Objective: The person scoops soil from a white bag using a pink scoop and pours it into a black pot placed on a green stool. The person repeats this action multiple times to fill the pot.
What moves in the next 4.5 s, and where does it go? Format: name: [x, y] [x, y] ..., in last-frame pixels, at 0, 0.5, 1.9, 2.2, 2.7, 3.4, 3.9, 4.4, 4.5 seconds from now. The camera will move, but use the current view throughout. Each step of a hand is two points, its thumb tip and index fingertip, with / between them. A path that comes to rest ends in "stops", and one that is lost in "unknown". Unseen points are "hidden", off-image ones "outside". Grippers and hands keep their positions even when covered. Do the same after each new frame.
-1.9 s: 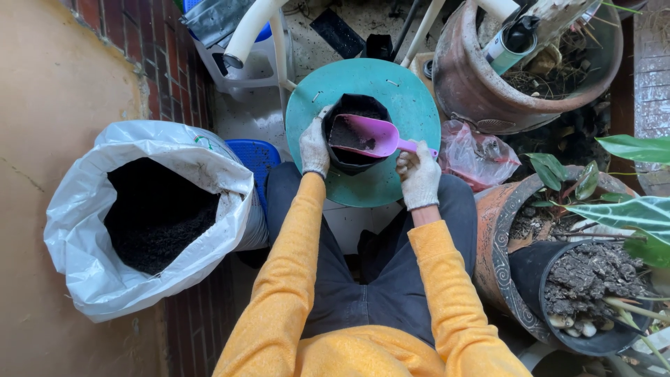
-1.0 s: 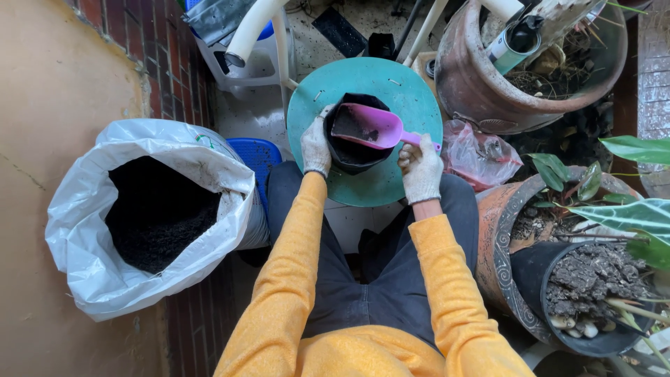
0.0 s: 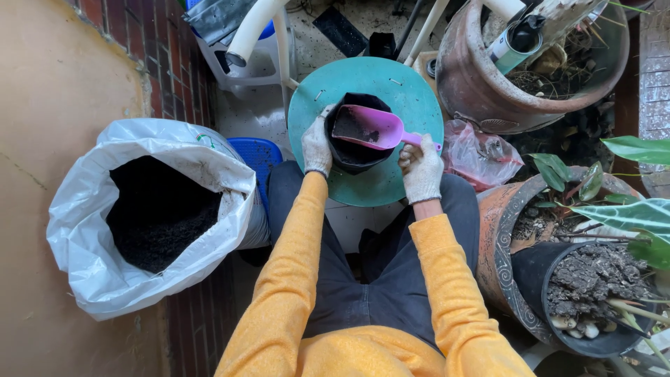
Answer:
pink plastic scoop: [383, 130] [381, 136] [371, 144] stops
right hand: [425, 132]/[414, 141] [423, 137]/[413, 144] [388, 158]/[387, 178] [383, 158]/[379, 174] [382, 159]/[376, 171] [383, 159]/[377, 171] stops

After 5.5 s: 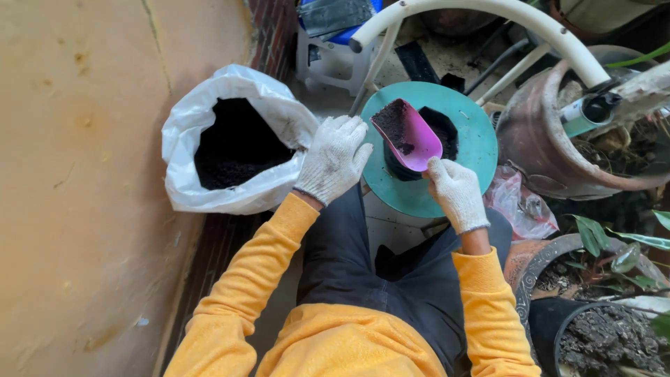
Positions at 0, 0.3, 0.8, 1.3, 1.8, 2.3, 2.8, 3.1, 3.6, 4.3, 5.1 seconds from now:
pink plastic scoop: [416, 145] [387, 142] [325, 135] [280, 133] [253, 124] [237, 135] [245, 140] [223, 127] [217, 132] [193, 149] [235, 148]
left hand: [373, 145]/[368, 129] [337, 146]/[329, 131] [250, 143]/[234, 128] [211, 143]/[179, 119] [169, 144]/[159, 103] [176, 142]/[161, 106] [177, 145]/[160, 110] [177, 145]/[159, 110] [180, 146]/[163, 110] [180, 144]/[163, 108] [184, 139]/[170, 132]
right hand: [430, 158]/[427, 180] [398, 155]/[405, 180] [340, 146]/[352, 160] [288, 137]/[308, 146] [264, 132]/[282, 134] [268, 144]/[272, 152] [264, 143]/[271, 141] [210, 107]/[225, 92] [225, 113]/[219, 120] [192, 129]/[213, 153] [221, 111]/[240, 140]

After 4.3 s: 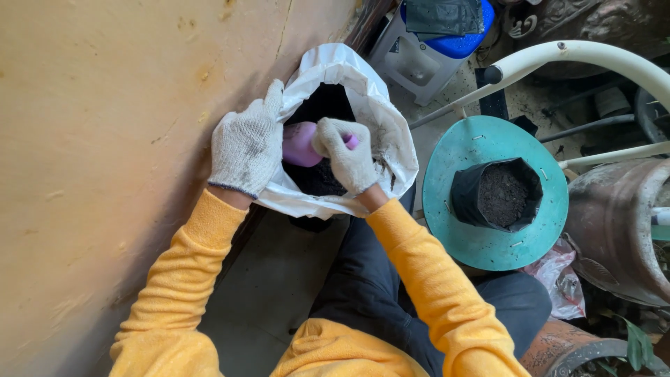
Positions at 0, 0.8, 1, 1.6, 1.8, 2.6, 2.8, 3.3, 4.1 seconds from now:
pink plastic scoop: [306, 142] [351, 158] [336, 155] [325, 148] [346, 148] [313, 128] [305, 134] [339, 150] [344, 148]
left hand: [279, 124]/[277, 80] [289, 122]/[276, 109] [284, 124]/[278, 97] [282, 126]/[282, 91] [286, 124]/[279, 94] [280, 125]/[278, 88] [278, 125]/[278, 89] [288, 122]/[277, 116] [292, 122]/[275, 124]
right hand: [313, 121]/[324, 153] [353, 112]/[361, 151] [334, 111]/[344, 145] [329, 115]/[343, 155] [350, 116]/[358, 151] [338, 100]/[336, 139] [314, 125]/[317, 146] [337, 150]/[347, 127] [374, 153]/[389, 144]

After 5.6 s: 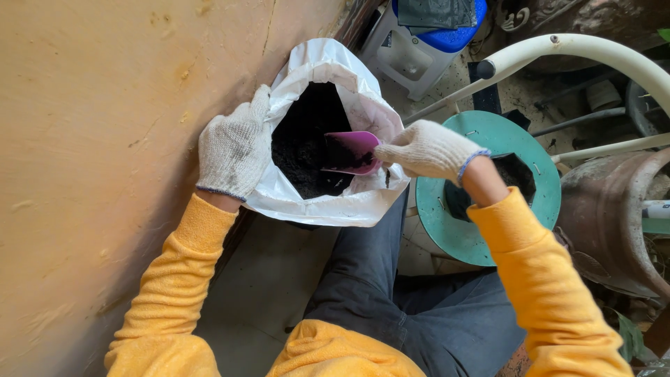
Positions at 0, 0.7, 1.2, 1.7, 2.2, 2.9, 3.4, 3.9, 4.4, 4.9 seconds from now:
pink plastic scoop: [359, 153] [322, 152] [338, 151] [318, 147] [336, 142] [349, 145] [351, 152] [355, 151] [355, 147] [362, 145]
left hand: [273, 127]/[264, 111] [278, 126]/[265, 92] [274, 117]/[264, 121] [276, 116]/[264, 125] [279, 115]/[266, 119] [284, 105]/[263, 118] [285, 105]/[265, 112] [286, 105]/[264, 115] [282, 110]/[268, 97] [281, 113]/[270, 90]
right hand: [372, 149]/[387, 165] [336, 162]/[342, 173] [349, 162]/[352, 169] [328, 160]/[333, 172] [350, 159]/[347, 166] [365, 162]/[366, 181] [372, 167]/[379, 188] [374, 164]/[384, 189] [372, 166]/[379, 190] [376, 152]/[383, 176]

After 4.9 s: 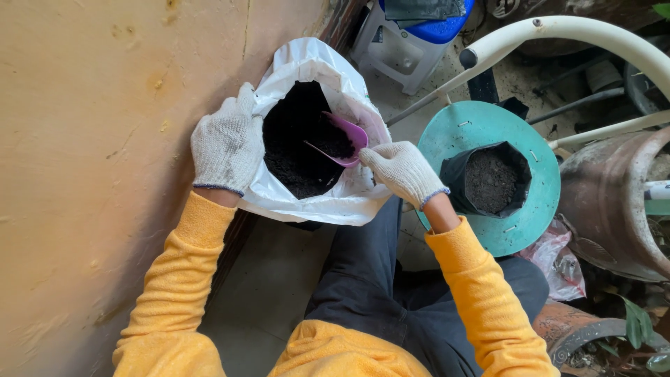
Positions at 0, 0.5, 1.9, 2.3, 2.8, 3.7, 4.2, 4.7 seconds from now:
pink plastic scoop: [344, 143] [309, 133] [336, 145] [344, 145] [390, 155] [519, 207] [557, 230] [550, 226]
left hand: [262, 116]/[249, 94] [261, 113]/[249, 90] [261, 117]/[247, 86] [272, 114]/[262, 71] [310, 110]/[303, 82] [453, 153]/[460, 135] [489, 178]/[498, 158] [501, 170]/[507, 142]
right hand: [360, 149]/[368, 173] [323, 147]/[323, 155] [357, 162]/[359, 181] [364, 162]/[365, 184] [408, 174]/[418, 205] [526, 235]/[526, 262] [563, 251]/[561, 280] [555, 248]/[552, 275]

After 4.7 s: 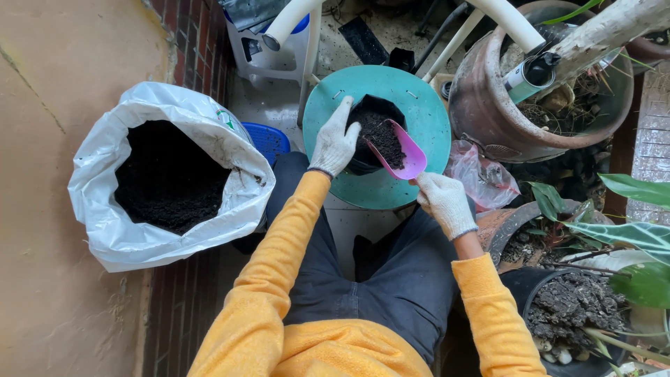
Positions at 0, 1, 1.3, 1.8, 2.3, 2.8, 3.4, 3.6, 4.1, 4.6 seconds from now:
pink plastic scoop: [403, 155] [403, 131] [404, 128] [405, 123] [399, 120] [396, 120] [400, 115] [399, 115] [393, 117] [382, 124]
left hand: [358, 123]/[352, 97] [352, 109]/[347, 92] [352, 109]/[347, 92] [344, 109]/[349, 95] [340, 117]/[345, 104] [340, 107]/[342, 106] stops
right hand: [417, 172]/[423, 197] [472, 128]/[463, 135] [476, 116]/[465, 122] [464, 95]/[464, 98] [461, 78]/[443, 84] [452, 68]/[429, 84] [456, 65]/[432, 85] [454, 63]/[429, 90] [438, 70]/[424, 109] [411, 74]/[408, 118]

